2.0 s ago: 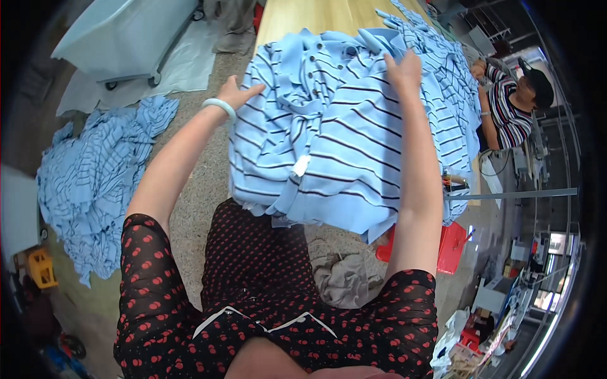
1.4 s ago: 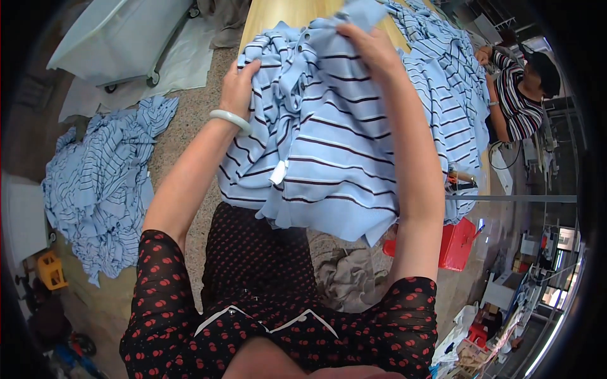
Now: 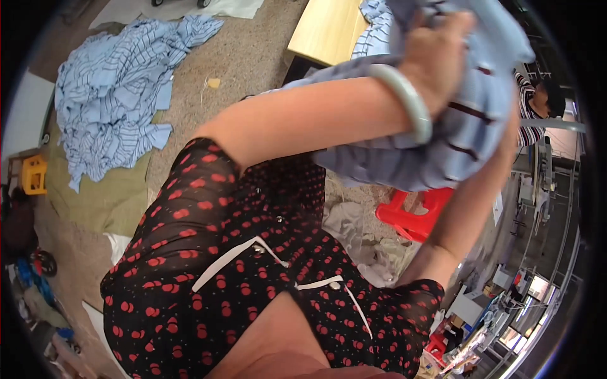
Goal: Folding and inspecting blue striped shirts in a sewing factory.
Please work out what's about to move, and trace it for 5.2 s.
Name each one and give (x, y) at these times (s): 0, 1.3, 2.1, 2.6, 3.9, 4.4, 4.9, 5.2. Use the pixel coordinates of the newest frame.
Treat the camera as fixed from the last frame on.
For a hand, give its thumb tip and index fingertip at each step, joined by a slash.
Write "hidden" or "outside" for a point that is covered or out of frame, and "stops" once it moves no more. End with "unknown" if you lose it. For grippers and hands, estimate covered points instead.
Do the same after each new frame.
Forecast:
light blue striped button shirt: (441, 123) (261, 162) (261, 162) (249, 164) (256, 154) stops
left hand: (474, 15)/(472, 35) (210, 154)/(215, 143) (241, 129)/(258, 120) (207, 160)/(211, 153) (202, 126)/(208, 129) (205, 148)/(208, 149) (208, 157)/(211, 160) (207, 154)/(212, 154)
right hand: (419, 46)/(412, 27) (307, 158)/(304, 144) (360, 164)/(353, 154) (319, 156)/(312, 146) (221, 188)/(221, 187) (213, 174)/(210, 170) (214, 167)/(210, 161) (215, 161)/(212, 154)

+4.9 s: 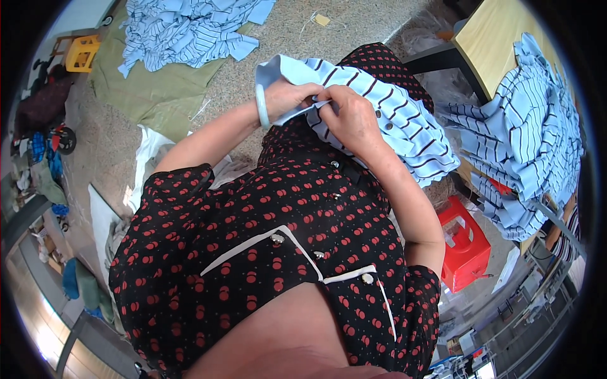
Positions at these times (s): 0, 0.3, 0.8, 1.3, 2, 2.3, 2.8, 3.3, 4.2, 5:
left hand: (322, 92)/(323, 96) (322, 88)/(326, 91) (328, 101)/(324, 96) (323, 97)/(318, 100) (313, 89)/(308, 97) (313, 92)/(310, 100) (314, 91)/(311, 96) (310, 94)/(313, 94) (314, 92)/(311, 85) (335, 105)/(329, 102)
right hand: (327, 107)/(324, 98) (331, 102)/(329, 91) (335, 101)/(331, 93) (331, 103)/(330, 95) (326, 101)/(323, 90) (325, 99)/(323, 89) (331, 98)/(326, 90) (322, 104)/(321, 102) (342, 137)/(346, 130) (350, 117)/(348, 111)

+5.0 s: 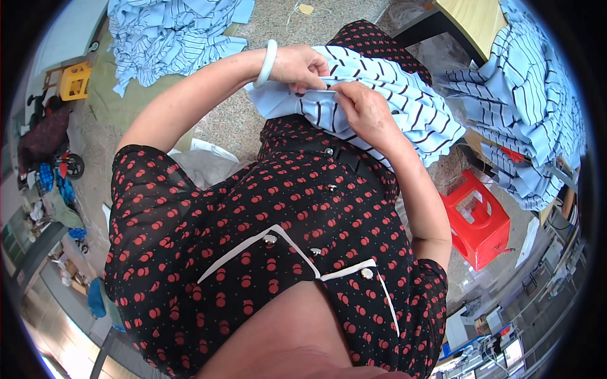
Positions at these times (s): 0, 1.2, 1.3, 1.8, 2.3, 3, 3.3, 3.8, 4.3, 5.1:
left hand: (324, 88)/(318, 86) (333, 85)/(323, 92) (332, 85)/(322, 92) (327, 93)/(322, 86) (325, 90)/(324, 89) (321, 92)/(323, 87) (316, 103)/(320, 98) (361, 102)/(338, 90) (354, 95)/(346, 87) (353, 93)/(347, 92)
right hand: (341, 97)/(338, 92) (339, 98)/(338, 90) (340, 96)/(339, 88) (341, 95)/(339, 86) (340, 95)/(339, 87) (341, 97)/(340, 91) (335, 104)/(338, 100) (361, 124)/(364, 118) (363, 114)/(359, 106) (362, 108)/(360, 99)

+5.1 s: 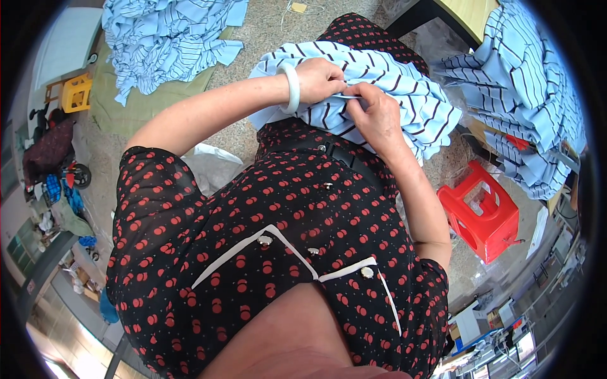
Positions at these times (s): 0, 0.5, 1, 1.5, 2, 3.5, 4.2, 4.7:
light blue striped button shirt: (365, 82) (362, 82) (359, 82) (358, 81) (357, 82) (369, 87) (375, 90) (369, 83)
left hand: (343, 87)/(338, 87) (345, 90)/(336, 90) (337, 94)/(333, 89) (336, 93)/(333, 90) (332, 99)/(326, 95) (368, 94)/(359, 91) (367, 96)/(359, 93) (357, 102)/(354, 96)
right hand: (353, 101)/(350, 92) (354, 99)/(354, 90) (355, 98)/(352, 88) (356, 99)/(354, 93) (349, 103)/(351, 97) (379, 109)/(376, 102) (378, 104)/(378, 99) (377, 110)/(378, 110)

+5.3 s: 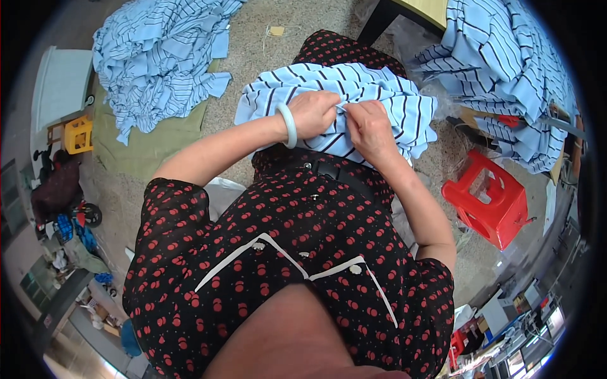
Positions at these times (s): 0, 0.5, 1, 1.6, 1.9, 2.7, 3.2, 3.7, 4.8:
light blue striped button shirt: (343, 99) (343, 99) (343, 100) (343, 100) (341, 102) (349, 117) (340, 115) (344, 102) (347, 101)
left hand: (333, 109)/(333, 107) (334, 107)/(331, 112) (331, 113)/(326, 115) (330, 122)/(323, 120) (328, 113)/(326, 112) (363, 115)/(360, 110) (366, 118)/(363, 118) (364, 125)/(356, 122) (354, 117)/(355, 112)
right hand: (352, 117)/(348, 110) (351, 116)/(347, 107) (352, 118)/(348, 113) (345, 119)/(346, 117) (357, 123)/(354, 116) (374, 124)/(369, 117) (375, 125)/(371, 120) (378, 126)/(374, 121) (374, 117)/(366, 109)

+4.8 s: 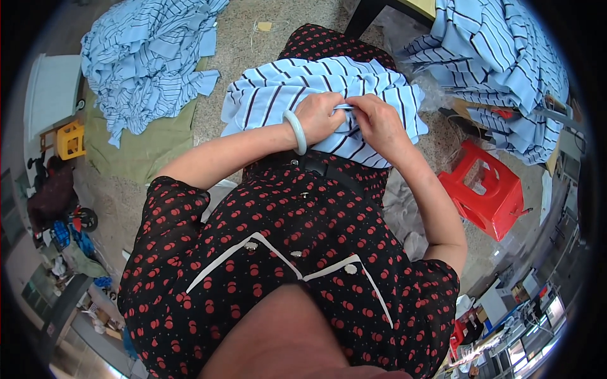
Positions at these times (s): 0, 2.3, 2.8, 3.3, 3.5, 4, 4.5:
light blue striped button shirt: (332, 95) (334, 106) (328, 102) (327, 106) (331, 107) (331, 113) (318, 111)
right hand: (359, 111)/(352, 102) (353, 118)/(356, 109) (352, 115)/(352, 105) (351, 115)/(351, 104) (368, 115)/(371, 100) (387, 143)/(389, 130) (431, 144)/(433, 136)

